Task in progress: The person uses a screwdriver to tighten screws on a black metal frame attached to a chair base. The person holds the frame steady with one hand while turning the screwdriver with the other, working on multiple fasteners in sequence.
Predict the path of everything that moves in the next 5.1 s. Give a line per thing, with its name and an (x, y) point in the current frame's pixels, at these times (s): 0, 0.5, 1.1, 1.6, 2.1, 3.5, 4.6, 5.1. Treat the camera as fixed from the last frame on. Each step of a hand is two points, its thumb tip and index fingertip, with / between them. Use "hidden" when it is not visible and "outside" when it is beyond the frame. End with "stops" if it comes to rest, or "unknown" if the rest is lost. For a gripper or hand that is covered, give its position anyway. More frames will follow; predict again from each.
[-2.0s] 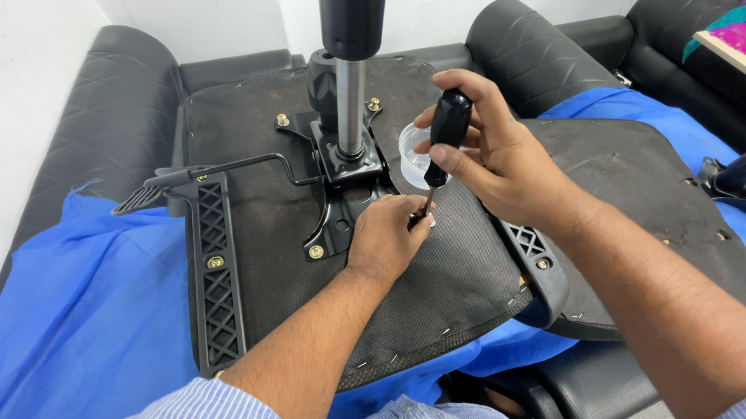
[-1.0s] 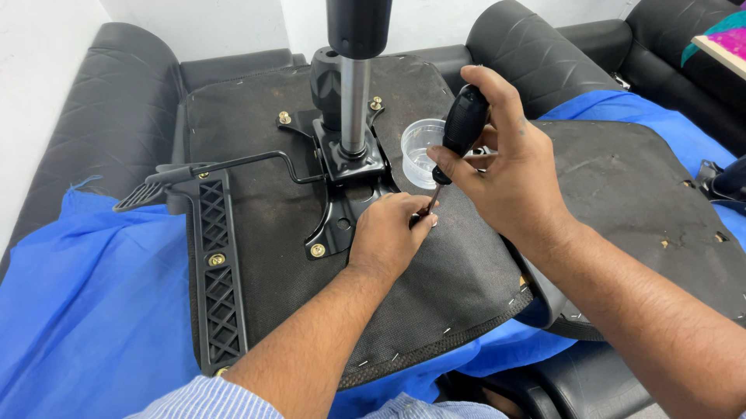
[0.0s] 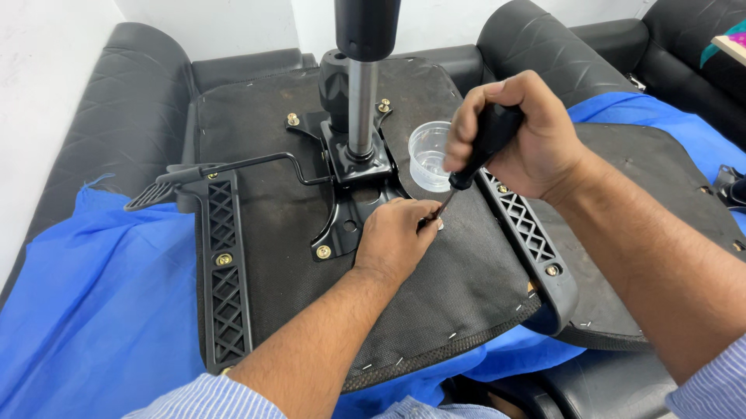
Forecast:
black-handled screwdriver: (476, 158) (463, 158) (472, 156) (478, 151) (456, 160) (446, 162) (481, 159) (488, 149)
right hand: (495, 84)/(468, 130) (479, 80)/(470, 121) (505, 61)/(483, 107) (522, 80)/(469, 95) (468, 85)/(443, 119) (465, 89)/(439, 122) (495, 106)/(481, 115) (506, 90)/(497, 93)

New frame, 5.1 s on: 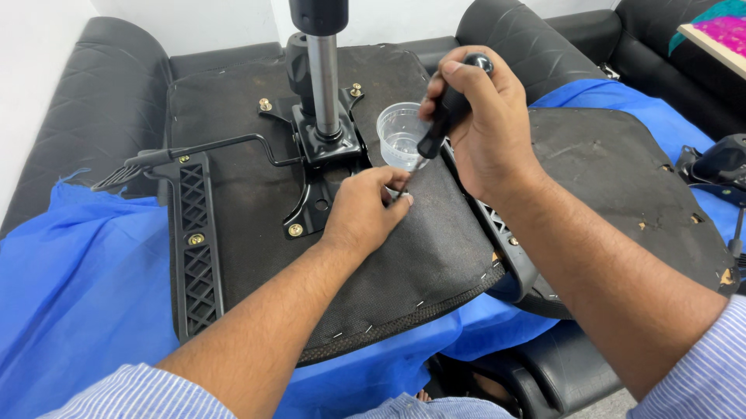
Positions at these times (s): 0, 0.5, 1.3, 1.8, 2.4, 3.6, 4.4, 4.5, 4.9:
black-handled screwdriver: (442, 122) (462, 115) (468, 121) (448, 133) (425, 148) (432, 169) (450, 193) (443, 210) (382, 217)
left hand: (410, 202)/(407, 179) (410, 211)/(406, 197) (385, 152)/(382, 153) (377, 186)/(366, 165) (343, 156)/(345, 152) (292, 255)/(293, 250) (305, 253)/(301, 231) (306, 250)/(300, 231) (306, 235)/(295, 235)
right hand: (453, 66)/(446, 69) (496, 40)/(477, 48) (489, 39)/(470, 44) (453, 79)/(436, 62) (430, 96)/(419, 80) (422, 137)/(428, 127) (454, 135)/(456, 142) (429, 149)/(436, 156) (357, 182)/(355, 176)

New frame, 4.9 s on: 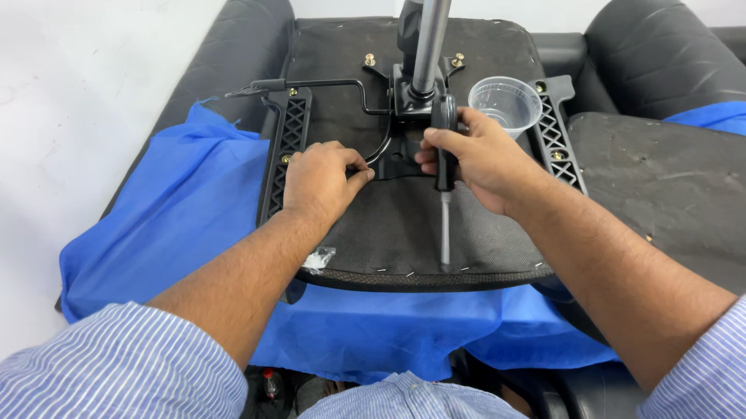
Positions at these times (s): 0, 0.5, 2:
black-handled screwdriver: (445, 169) (436, 110) (410, 102)
right hand: (429, 130)/(428, 126) (448, 86)/(471, 67) (418, 69)/(439, 69)

